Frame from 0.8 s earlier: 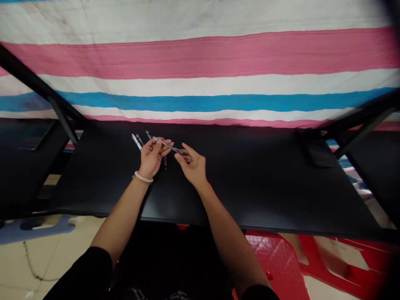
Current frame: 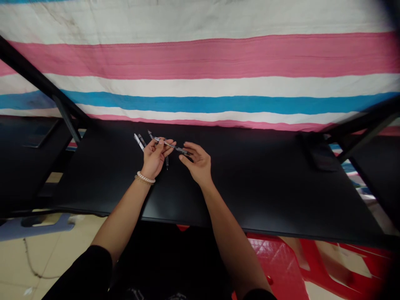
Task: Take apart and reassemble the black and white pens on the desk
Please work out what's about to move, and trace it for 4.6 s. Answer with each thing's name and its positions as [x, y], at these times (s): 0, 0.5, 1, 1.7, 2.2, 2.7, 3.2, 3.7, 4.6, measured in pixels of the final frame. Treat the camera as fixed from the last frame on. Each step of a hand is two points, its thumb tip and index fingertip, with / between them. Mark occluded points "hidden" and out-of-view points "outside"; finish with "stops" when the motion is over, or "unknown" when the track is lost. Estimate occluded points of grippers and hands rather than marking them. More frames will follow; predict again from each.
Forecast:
black pen: [172, 147] [171, 146] [164, 142] [163, 142] [171, 147] [171, 147] [170, 146] [171, 148] [155, 160]
left hand: [164, 139]/[164, 140] [165, 140]/[164, 140] [160, 137]/[160, 140] [151, 136]/[153, 140] [166, 139]/[166, 142] [164, 138]/[163, 141] [163, 138]/[163, 141] [165, 139]/[165, 141] [135, 135]/[142, 155]
right hand: [180, 153]/[182, 148] [183, 150]/[182, 149] [184, 150]/[185, 149] [186, 149]/[186, 149] [180, 153]/[182, 152] [180, 152]/[180, 154] [182, 151]/[180, 158] [184, 149]/[185, 165] [176, 155]/[176, 168]

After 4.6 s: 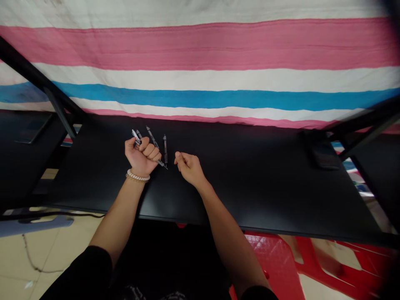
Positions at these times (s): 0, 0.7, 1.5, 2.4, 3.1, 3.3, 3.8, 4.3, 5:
black pen: [153, 157] [142, 143] [148, 142] [145, 134] stops
black pen: [166, 150] [165, 147] [171, 148] [168, 144] [174, 144] [173, 144] [170, 143] [162, 139] [173, 145]
left hand: [132, 131]/[140, 151] [109, 132]/[130, 136] [116, 131]/[141, 126] [165, 137]/[165, 134] [165, 137]/[164, 139] [165, 137]/[164, 138] [164, 137]/[164, 138] [157, 133]/[157, 135] [164, 135]/[163, 137]
right hand: [176, 152]/[176, 166] [164, 166]/[165, 165] [175, 158]/[173, 159] [177, 149]/[179, 150] [181, 148]/[181, 142] [181, 148]/[181, 145] [183, 147]/[183, 146] [186, 144]/[188, 146] [182, 149]/[181, 146]

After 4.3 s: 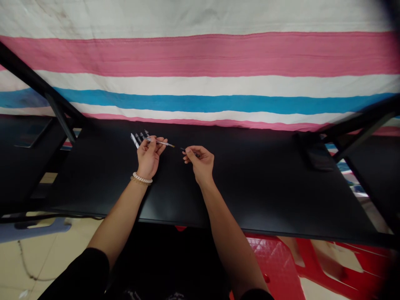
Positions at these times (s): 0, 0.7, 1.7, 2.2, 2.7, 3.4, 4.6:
black pen: [161, 142] [171, 148] [169, 149] [169, 148] [169, 148] [169, 149] [159, 162]
left hand: [156, 137]/[156, 139] [162, 139]/[161, 141] [164, 141]/[162, 134] [163, 140]/[158, 134] [162, 140]/[157, 135] [163, 139]/[158, 137] [144, 140]/[148, 149]
right hand: [185, 147]/[186, 149] [180, 152]/[179, 149] [178, 151]/[175, 161] [179, 149]/[176, 155] [177, 152]/[176, 154] [177, 152]/[174, 157] [172, 156]/[172, 163]

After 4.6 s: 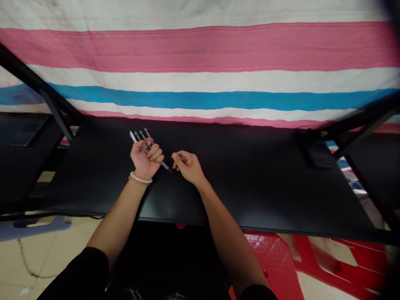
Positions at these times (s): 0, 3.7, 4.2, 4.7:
white pen: [133, 137] [135, 142] [140, 141] [145, 141]
black pen: [138, 137] [141, 140] [144, 139] [149, 141]
left hand: [143, 138]/[147, 147] [142, 147]/[141, 144] [145, 146]/[143, 142] [157, 149]/[144, 139]

